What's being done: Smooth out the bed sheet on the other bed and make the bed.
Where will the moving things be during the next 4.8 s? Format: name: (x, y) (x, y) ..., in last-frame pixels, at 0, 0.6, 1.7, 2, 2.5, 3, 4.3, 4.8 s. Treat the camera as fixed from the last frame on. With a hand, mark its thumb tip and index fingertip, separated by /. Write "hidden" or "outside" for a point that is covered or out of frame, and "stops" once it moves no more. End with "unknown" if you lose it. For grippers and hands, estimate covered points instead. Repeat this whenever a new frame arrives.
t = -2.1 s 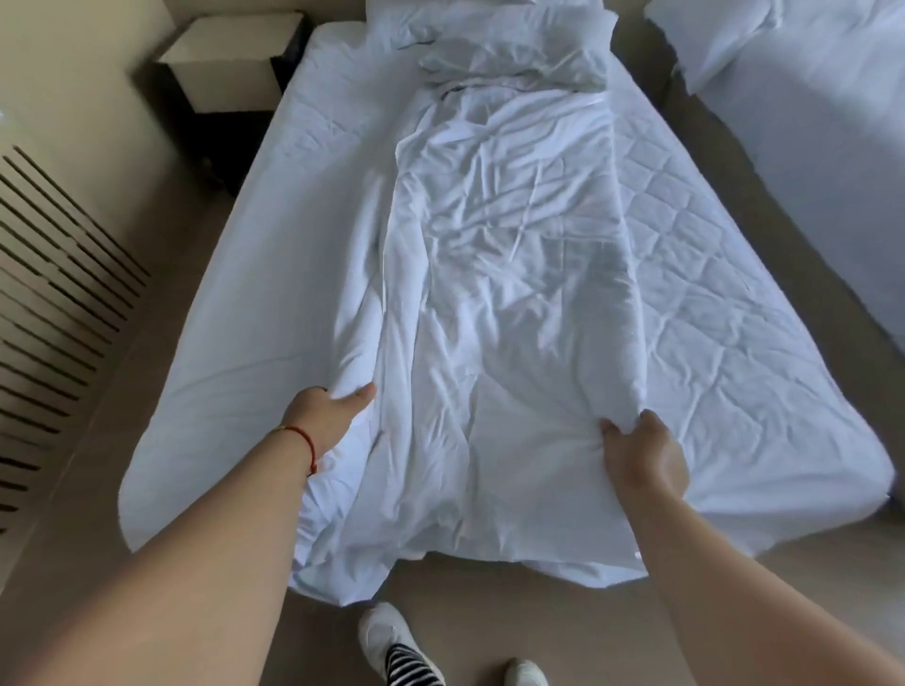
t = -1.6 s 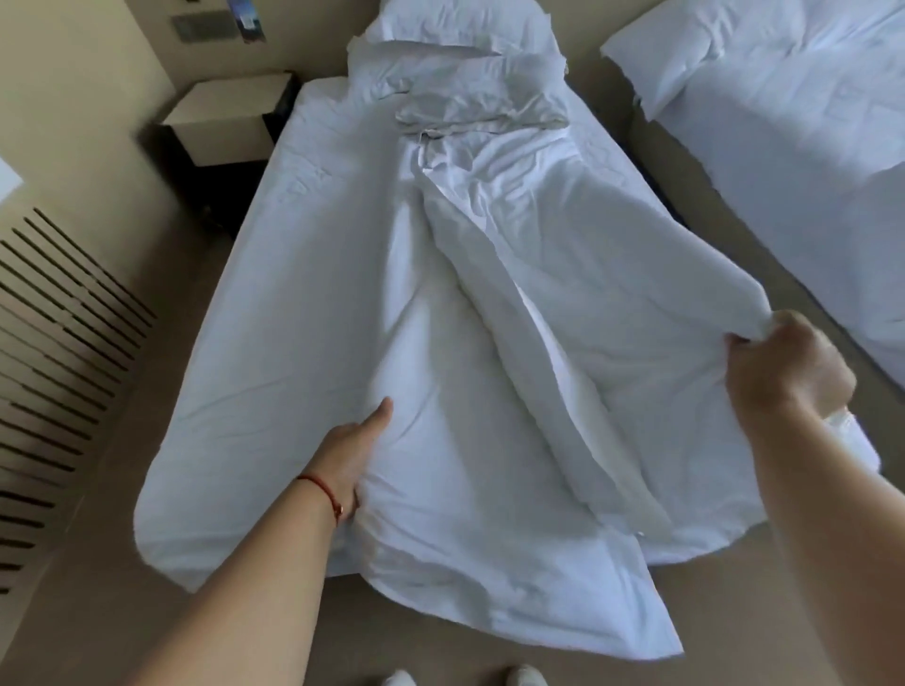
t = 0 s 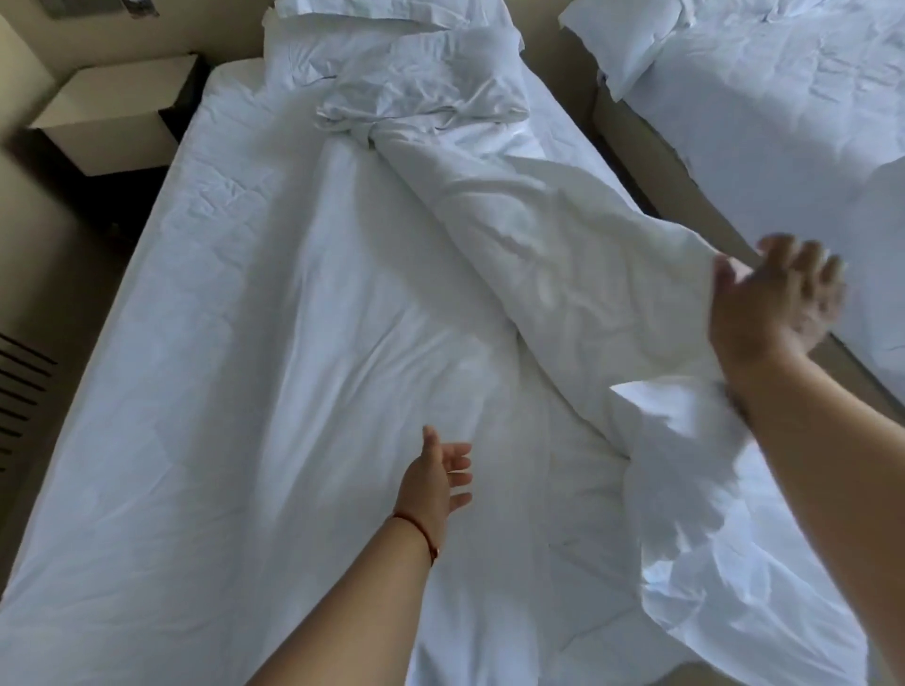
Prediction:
white duvet: (495, 368) (470, 363) (495, 406) (507, 405) (525, 396) (503, 346) (525, 295) (576, 300)
left hand: (427, 425)/(474, 447) (389, 459)/(400, 482) (430, 571)/(404, 524) (508, 583)/(485, 530) (537, 555)/(525, 509) (577, 342)/(564, 336) (620, 316)/(598, 324) (638, 298)/(624, 303)
right hand: (725, 257)/(764, 255) (484, 407)/(501, 414) (583, 467)/(624, 439) (571, 540)/(632, 500) (637, 527)/(674, 513) (643, 338)/(706, 332) (677, 305)/(661, 336) (667, 218)/(671, 250)

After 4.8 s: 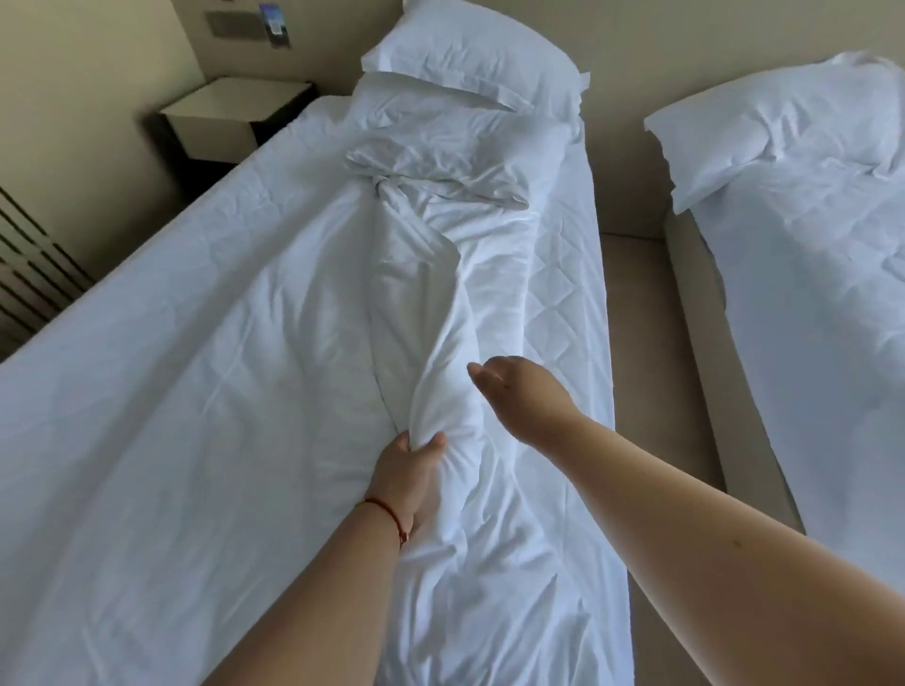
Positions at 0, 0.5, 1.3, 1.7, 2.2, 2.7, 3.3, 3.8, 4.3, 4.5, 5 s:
white duvet: (382, 410) (370, 371) (420, 308) (416, 309) (435, 295) (432, 325) (352, 334) (339, 414) (303, 465) (308, 500) (236, 643)
left hand: (446, 432)/(444, 432) (410, 357)/(434, 383) (386, 302)/(415, 325) (387, 316)/(406, 343) (398, 296)/(422, 301) (408, 350)/(414, 360) (204, 447)/(284, 439) (154, 513)/(184, 537) (121, 587)/(182, 588) (13, 635)/(55, 650) outside
right hand: (470, 362)/(483, 395) (437, 291)/(443, 331) (480, 231)/(486, 240) (477, 235)/(481, 245) (502, 197)/(507, 213) (481, 213)/(488, 222) (256, 353)/(261, 358) (263, 497)/(267, 496) (258, 557)/(264, 542) (232, 640)/(245, 614) outside

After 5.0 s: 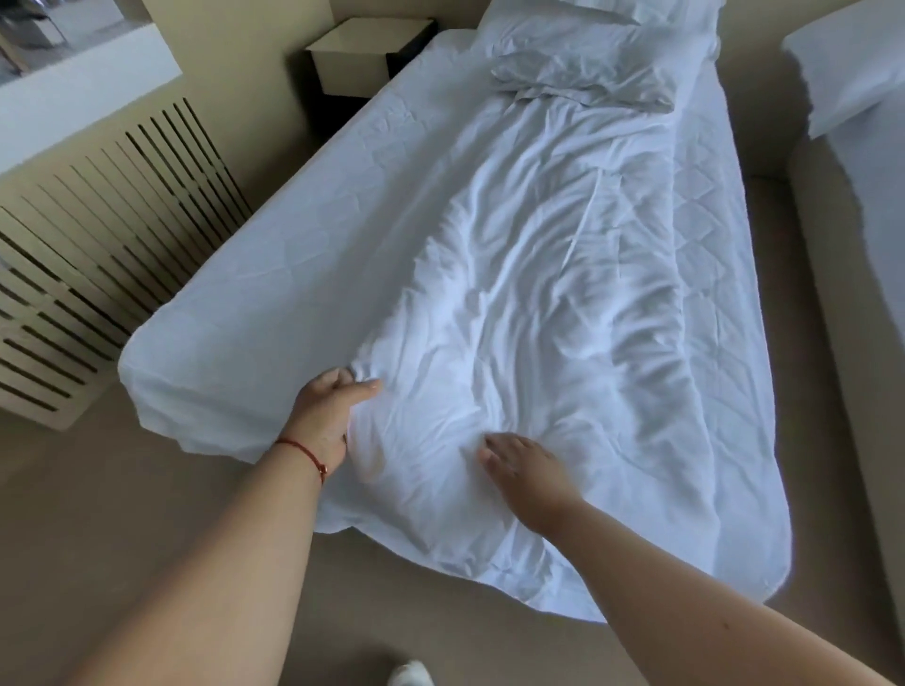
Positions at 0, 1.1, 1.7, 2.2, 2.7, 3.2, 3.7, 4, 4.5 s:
white duvet: (537, 318) (501, 329) (501, 331) (474, 252) (526, 167) (543, 172) (523, 156) (526, 163) (524, 188)
left hand: (383, 387)/(342, 393) (360, 422)/(339, 434) (321, 458)/(313, 469) (345, 283)/(359, 311) (430, 184)/(429, 185) (489, 195)/(449, 203) (467, 150)/(480, 144) (475, 221)/(498, 156) (481, 215)/(484, 218)
right hand: (482, 446)/(482, 433) (611, 476)/(646, 505) (611, 550)/(657, 569) (650, 345)/(634, 345) (664, 229)/(649, 218) (585, 192)/(612, 225) (594, 126)/(605, 142) (531, 205)/(563, 167) (539, 214)/(558, 228)

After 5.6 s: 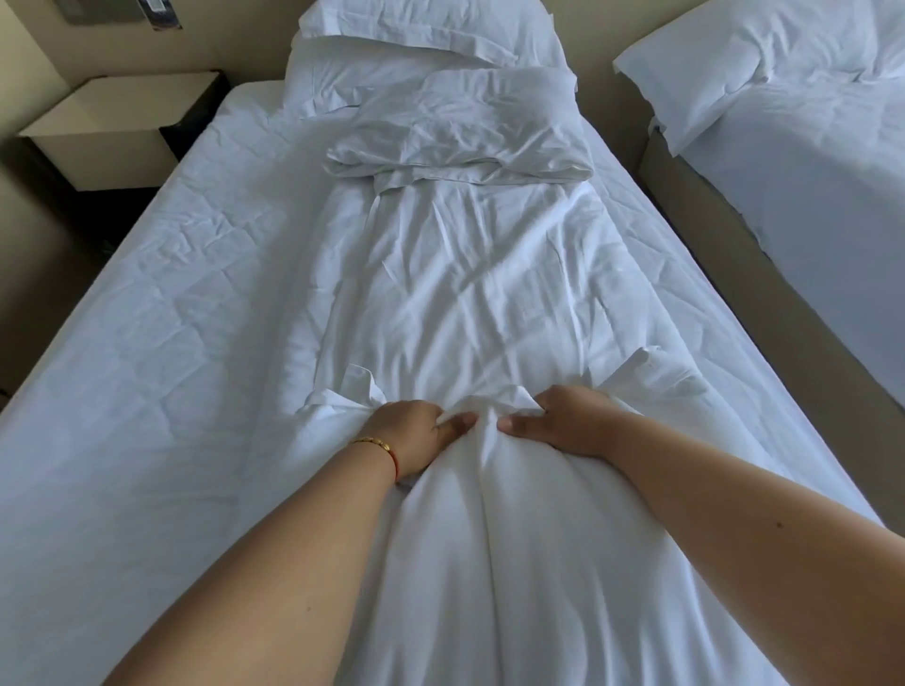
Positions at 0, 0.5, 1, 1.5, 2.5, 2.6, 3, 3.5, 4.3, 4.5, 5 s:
white duvet: (488, 389) (498, 321) (472, 317) (481, 319) (436, 288) (436, 288) (436, 288) (436, 288) (436, 288) (436, 288) (451, 287)
left hand: (475, 412)/(435, 445) (417, 36)/(381, 26) (444, 380)/(415, 349) (477, 457)/(434, 429) unknown
right hand: (495, 422)/(531, 435) (498, 91)/(536, 38) (486, 370)/(493, 334) (587, 453)/(596, 409) unknown

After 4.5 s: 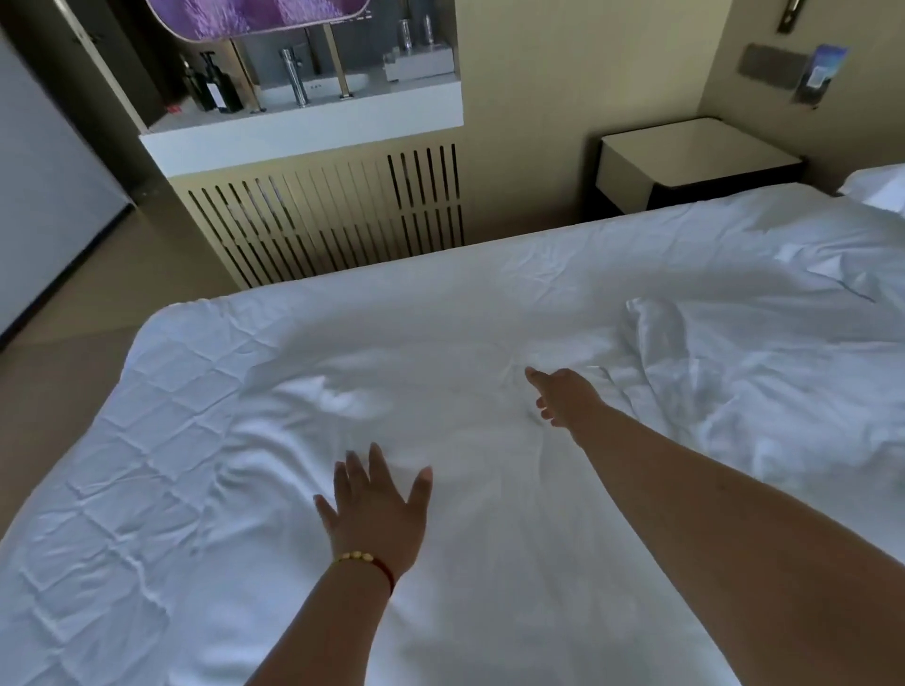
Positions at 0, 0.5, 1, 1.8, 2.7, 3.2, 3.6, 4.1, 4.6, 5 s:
white duvet: (552, 481) (512, 484) (519, 485) (566, 497) (636, 485) (605, 487) (606, 492) (606, 477) (619, 483) (501, 487)
left hand: (421, 466)/(367, 436) (470, 516)/(431, 492) (522, 557)/(503, 508) (493, 471)/(470, 441) (785, 423)/(746, 434) (655, 471)/(584, 432) (692, 488)/(648, 454) (762, 498)/(698, 454) (721, 447)/(691, 449) (372, 454)/(433, 456)
right hand: (522, 364)/(531, 391) (472, 339)/(484, 347) (441, 423)/(443, 387) (601, 466)/(655, 418) (835, 463)/(824, 426) (789, 464)/(728, 419) (839, 490)/(771, 450) outside outside (434, 310)/(453, 304)

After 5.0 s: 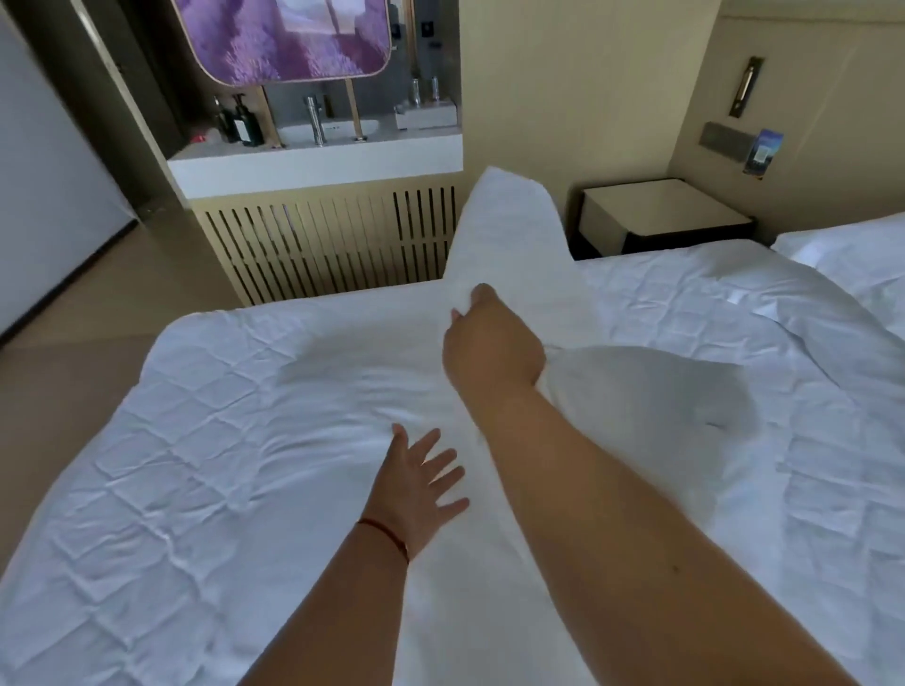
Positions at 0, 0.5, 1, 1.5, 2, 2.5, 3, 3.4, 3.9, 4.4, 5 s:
white duvet: (495, 453) (402, 485) (393, 483) (369, 460) (369, 460) (369, 460) (369, 460) (369, 460) (369, 460) hidden hidden
white pillow: (855, 269) (855, 269) (855, 269) (855, 269) (855, 269) (855, 269) (855, 269) (855, 269) (855, 269) (855, 269) outside
left hand: (399, 423)/(442, 433) (244, 460)/(284, 497) (285, 431)/(273, 453) (219, 428)/(199, 421) (265, 495)/(237, 485) (265, 481)/(236, 473) (305, 432)/(281, 419) (613, 416)/(592, 424) outside/(902, 469) outside outside
right hand: (458, 312)/(469, 310) (367, 368)/(400, 372) (328, 372)/(345, 404) (286, 463)/(292, 450) (345, 420)/(365, 387) (339, 420)/(352, 398) (434, 481)/(463, 445) (668, 443)/(669, 470) outside outside outside

